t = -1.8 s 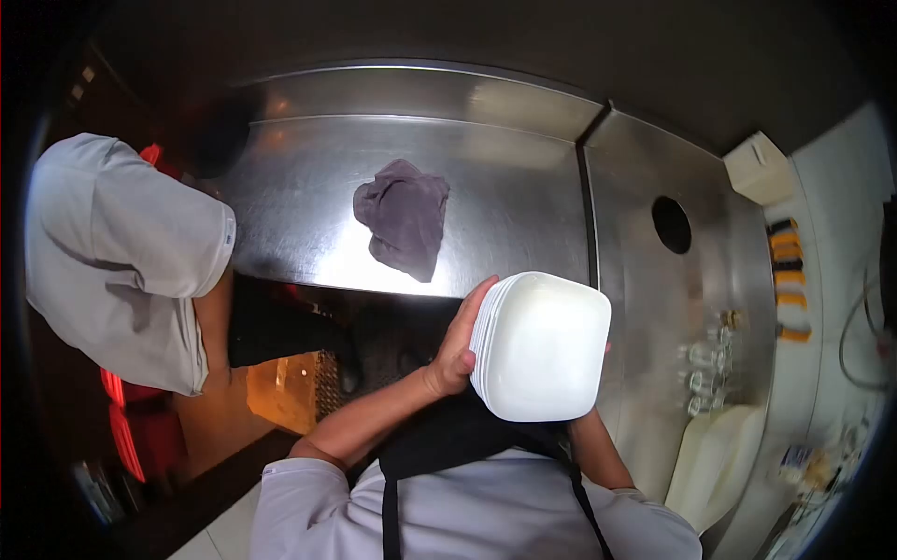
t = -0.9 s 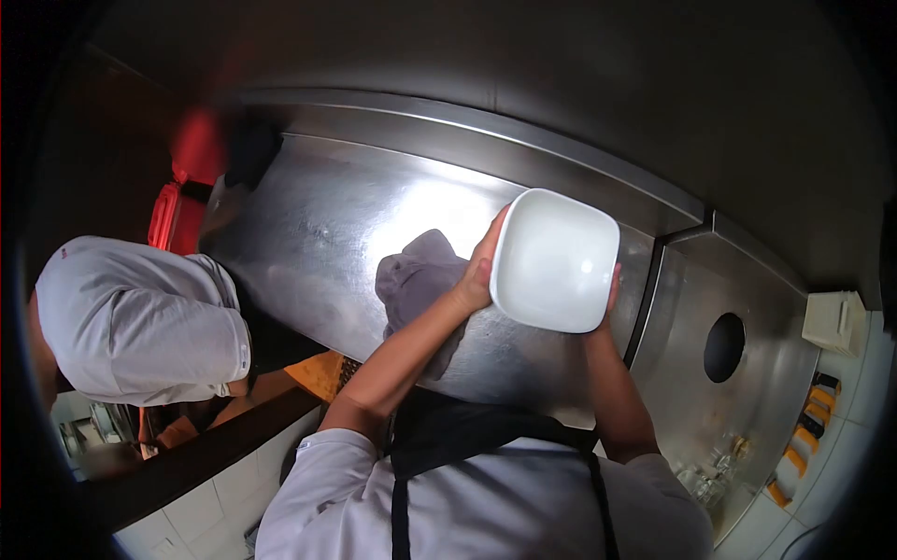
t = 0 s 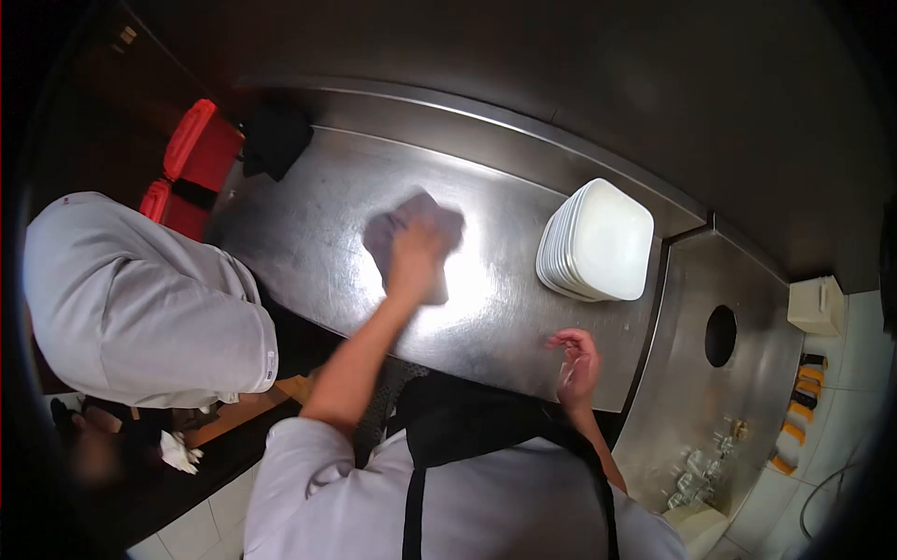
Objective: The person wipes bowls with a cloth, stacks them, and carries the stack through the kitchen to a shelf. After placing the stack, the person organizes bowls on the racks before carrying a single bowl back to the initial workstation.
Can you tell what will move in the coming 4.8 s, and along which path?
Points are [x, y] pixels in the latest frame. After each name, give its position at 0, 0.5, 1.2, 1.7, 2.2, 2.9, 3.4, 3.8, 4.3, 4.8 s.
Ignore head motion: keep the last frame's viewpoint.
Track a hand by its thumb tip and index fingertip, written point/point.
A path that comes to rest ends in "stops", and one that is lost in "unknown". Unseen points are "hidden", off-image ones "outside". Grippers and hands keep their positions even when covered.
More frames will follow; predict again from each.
gray-purple cloth: [413, 241] [597, 291] [596, 234] [578, 227] [746, 278] [658, 110] [581, 142] [628, 283] [695, 254] [587, 217]
white square bowl: [611, 239] [611, 239] [611, 239] [611, 239] [620, 251] [673, 268] [673, 321] [437, 193] [413, 202] [426, 218]
left hand: [441, 256]/[446, 236] [583, 430]/[608, 306] [613, 305]/[579, 211] [606, 306]/[575, 217] [610, 302]/[597, 285] [644, 336]/[652, 309] [606, 387]/[639, 362] [448, 241]/[456, 221] [417, 244]/[413, 215] [596, 291]/[578, 228]
right hand: [586, 354]/[557, 332] [602, 332]/[636, 285] [621, 267]/[618, 237] [585, 264]/[586, 231] [793, 305]/[778, 255] [723, 219]/[712, 150] [664, 210]/[610, 194] [709, 296]/[659, 256] [722, 276]/[706, 253] [569, 267]/[585, 226]

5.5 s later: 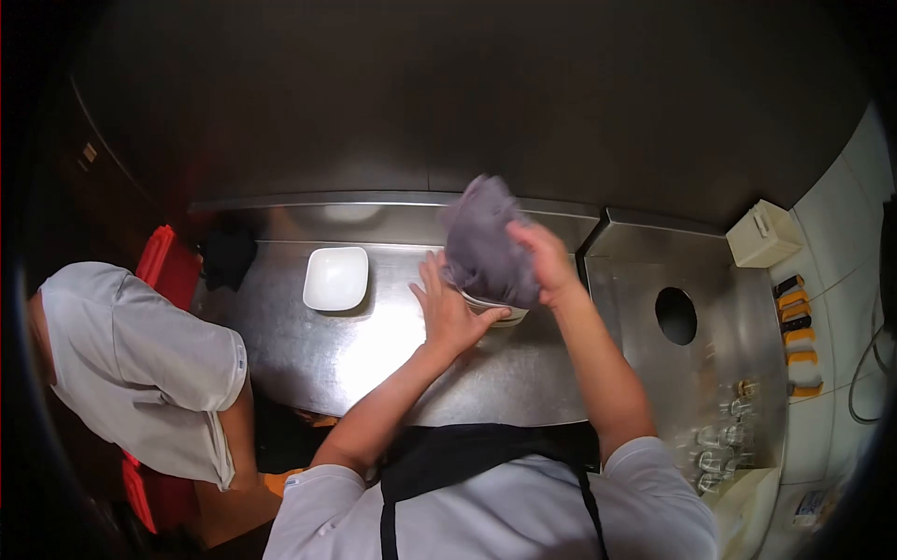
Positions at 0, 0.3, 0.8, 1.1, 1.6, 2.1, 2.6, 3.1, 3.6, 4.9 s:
gray-purple cloth: [489, 245] [631, 237] [517, 178] [463, 235] [501, 200] [448, 229] [515, 193] [567, 240] [561, 243] [493, 241]
white square bowl: [491, 276] [500, 267] [505, 253] [451, 207] [452, 269] [391, 228] [318, 250] [331, 265] [337, 269] [338, 271]
left hand: [502, 306]/[448, 251] [506, 310]/[494, 302] [506, 292]/[520, 281] [455, 270]/[461, 247] [425, 311]/[440, 275] [368, 249]/[381, 216] [328, 292]/[332, 265] [357, 299]/[354, 276] [361, 306]/[356, 275] [498, 302]/[452, 251]
right hand: [512, 224]/[494, 221] [673, 240]/[648, 210] [526, 220]/[529, 186] [444, 289]/[446, 251] [511, 193]/[488, 185] [436, 281]/[451, 237] [528, 169]/[525, 160] [608, 226]/[591, 207] [592, 234]/[585, 214] [524, 210]/[493, 215]

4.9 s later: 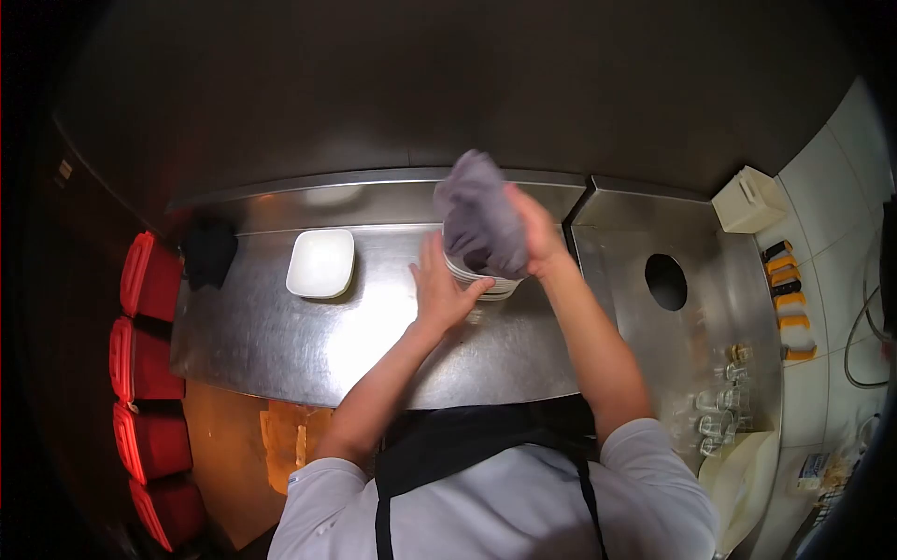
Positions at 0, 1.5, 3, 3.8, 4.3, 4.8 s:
gray-purple cloth: [481, 218] [428, 226] [475, 204] [501, 203] [442, 228] [467, 218]
white square bowl: [484, 246] [441, 212] [236, 236] [319, 261] stops
left hand: [489, 281]/[436, 232] [446, 275]/[444, 250] [254, 293]/[250, 270] [367, 291]/[342, 247] [491, 277]/[424, 238] [500, 282]/[432, 244]
right hand: [512, 184]/[478, 191] [423, 282]/[426, 225] [511, 183]/[488, 162] [518, 215]/[515, 176] [445, 258]/[453, 233] [464, 277]/[465, 234]

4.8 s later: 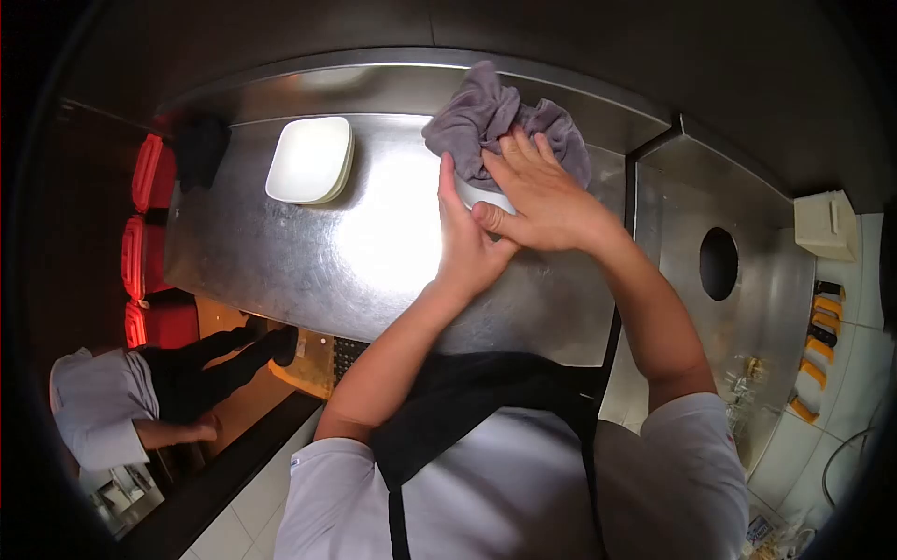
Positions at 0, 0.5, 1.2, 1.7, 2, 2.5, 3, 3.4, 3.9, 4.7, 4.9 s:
gray-purple cloth: [498, 129] [589, 128] [614, 214] [358, 199] [318, 50] [489, 196] [614, 202] [509, 108] [490, 116] [659, 194] [689, 249]
white square bowl: [500, 176] [500, 176] [564, 150] [322, 176] [315, 218] [289, 148] [301, 160] stops
white square bowl: hidden hidden [479, 195] [479, 195] [479, 195] [479, 195] [479, 195] [479, 195] [479, 195] [517, 170] [525, 182]
left hand: [527, 227]/[441, 158] [535, 236]/[496, 167] [536, 264]/[546, 254] [317, 247]/[333, 205] [349, 338]/[347, 295] [303, 201]/[312, 185] [294, 207]/[303, 195] [499, 229]/[441, 148] [514, 226]/[439, 142] [500, 228]/[518, 206] [518, 219]/[524, 210]
right hand: [478, 214]/[492, 150] [651, 129]/[610, 102] [583, 311]/[618, 216] [338, 296]/[326, 246] [367, 85]/[323, 89] [579, 155]/[496, 120] [693, 214]/[643, 157] [494, 166]/[500, 124] [502, 129]/[506, 106] [748, 198]/[701, 141] [749, 276]/[732, 223]

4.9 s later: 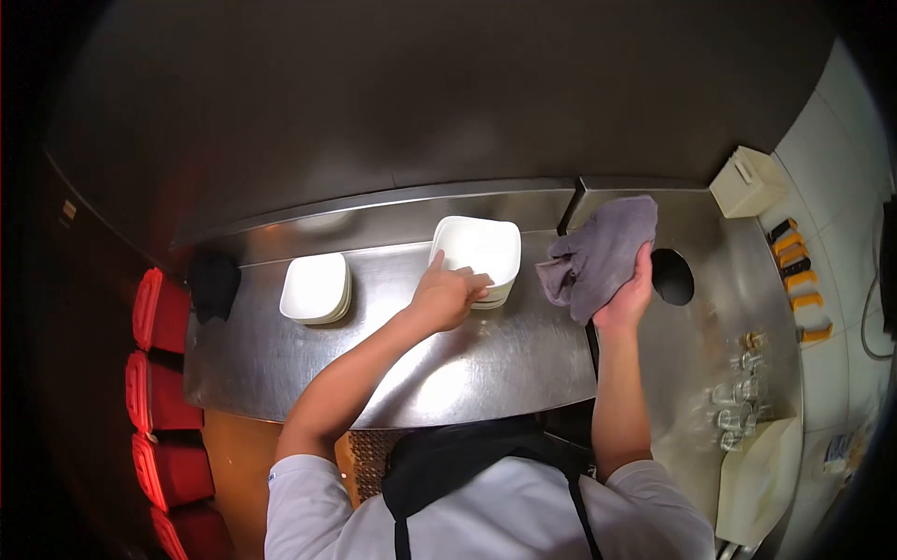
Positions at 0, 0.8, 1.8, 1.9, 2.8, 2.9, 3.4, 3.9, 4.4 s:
gray-purple cloth: [600, 255] [458, 221] [482, 269] [488, 268] [436, 247] [443, 234] [454, 255] [588, 215] [446, 201]
white square bowl: [475, 253] [368, 246] [302, 279] [305, 283] stops
white square bowl: hidden [472, 254] [472, 254] [472, 254] [472, 254] [472, 254] [472, 254] [476, 249] [455, 262]
left hand: [483, 289]/[486, 283] [382, 284]/[394, 260] [311, 313]/[312, 310] [308, 318]/[311, 314] [495, 302]/[413, 247] [493, 300]/[406, 252] [491, 297]/[415, 248] [473, 290]/[470, 282] [461, 296]/[468, 268]
right hand: [648, 246]/[622, 223] [445, 270]/[441, 242] [529, 228]/[494, 221] [533, 228]/[498, 221] [430, 273]/[442, 250] [446, 253]/[448, 232] [455, 236]/[439, 241] [619, 206]/[595, 185] [464, 226]/[458, 188]

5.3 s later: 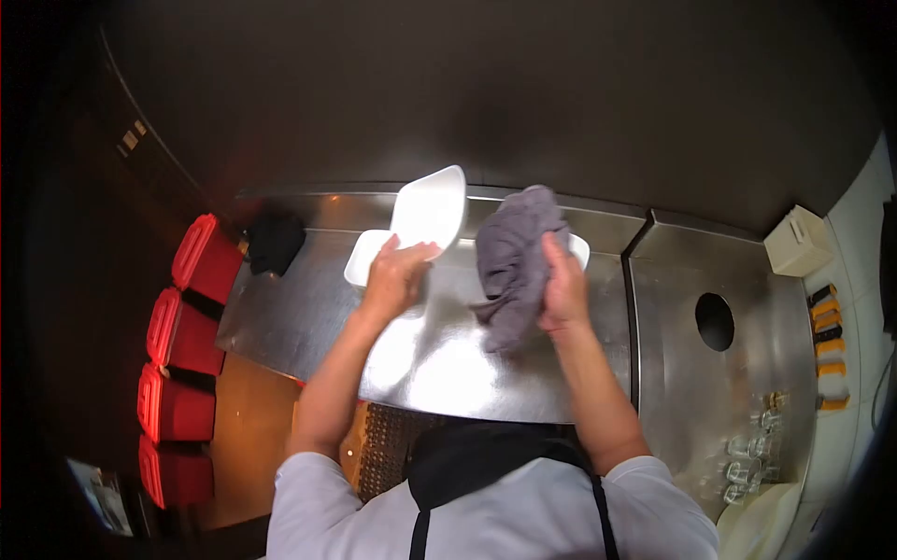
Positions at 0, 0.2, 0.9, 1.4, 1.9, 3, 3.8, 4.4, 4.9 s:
gray-purple cloth: [516, 263] [569, 264] [540, 230] [521, 217] [532, 256] [563, 194] [596, 230] [527, 232] [455, 319]
stack of white square bowls: [568, 262] [568, 262] [568, 262] [568, 262] [568, 262] [568, 262] [568, 262] [568, 262] [482, 283]
white square bowl: [429, 213] [382, 247] [381, 254] [381, 254] [381, 254] [381, 254] hidden hidden hidden
white square bowl: [573, 253] [573, 253] [573, 253] [573, 253] [573, 253] [526, 237] [375, 248] stops
left hand: [421, 266]/[434, 248] [374, 285]/[385, 276] [523, 304]/[491, 253] [553, 304]/[509, 258] [550, 303]/[502, 249] [532, 295]/[539, 267] [368, 282]/[376, 276] [545, 304]/[502, 250] [504, 358]/[471, 321]
right hand: [550, 233]/[526, 229] [607, 235]/[578, 225] [519, 263]/[534, 232] [535, 244]/[537, 219] [549, 234]/[529, 239] [574, 194]/[542, 189] [614, 222]/[604, 209] [517, 272]/[534, 235] [460, 327]/[466, 321]

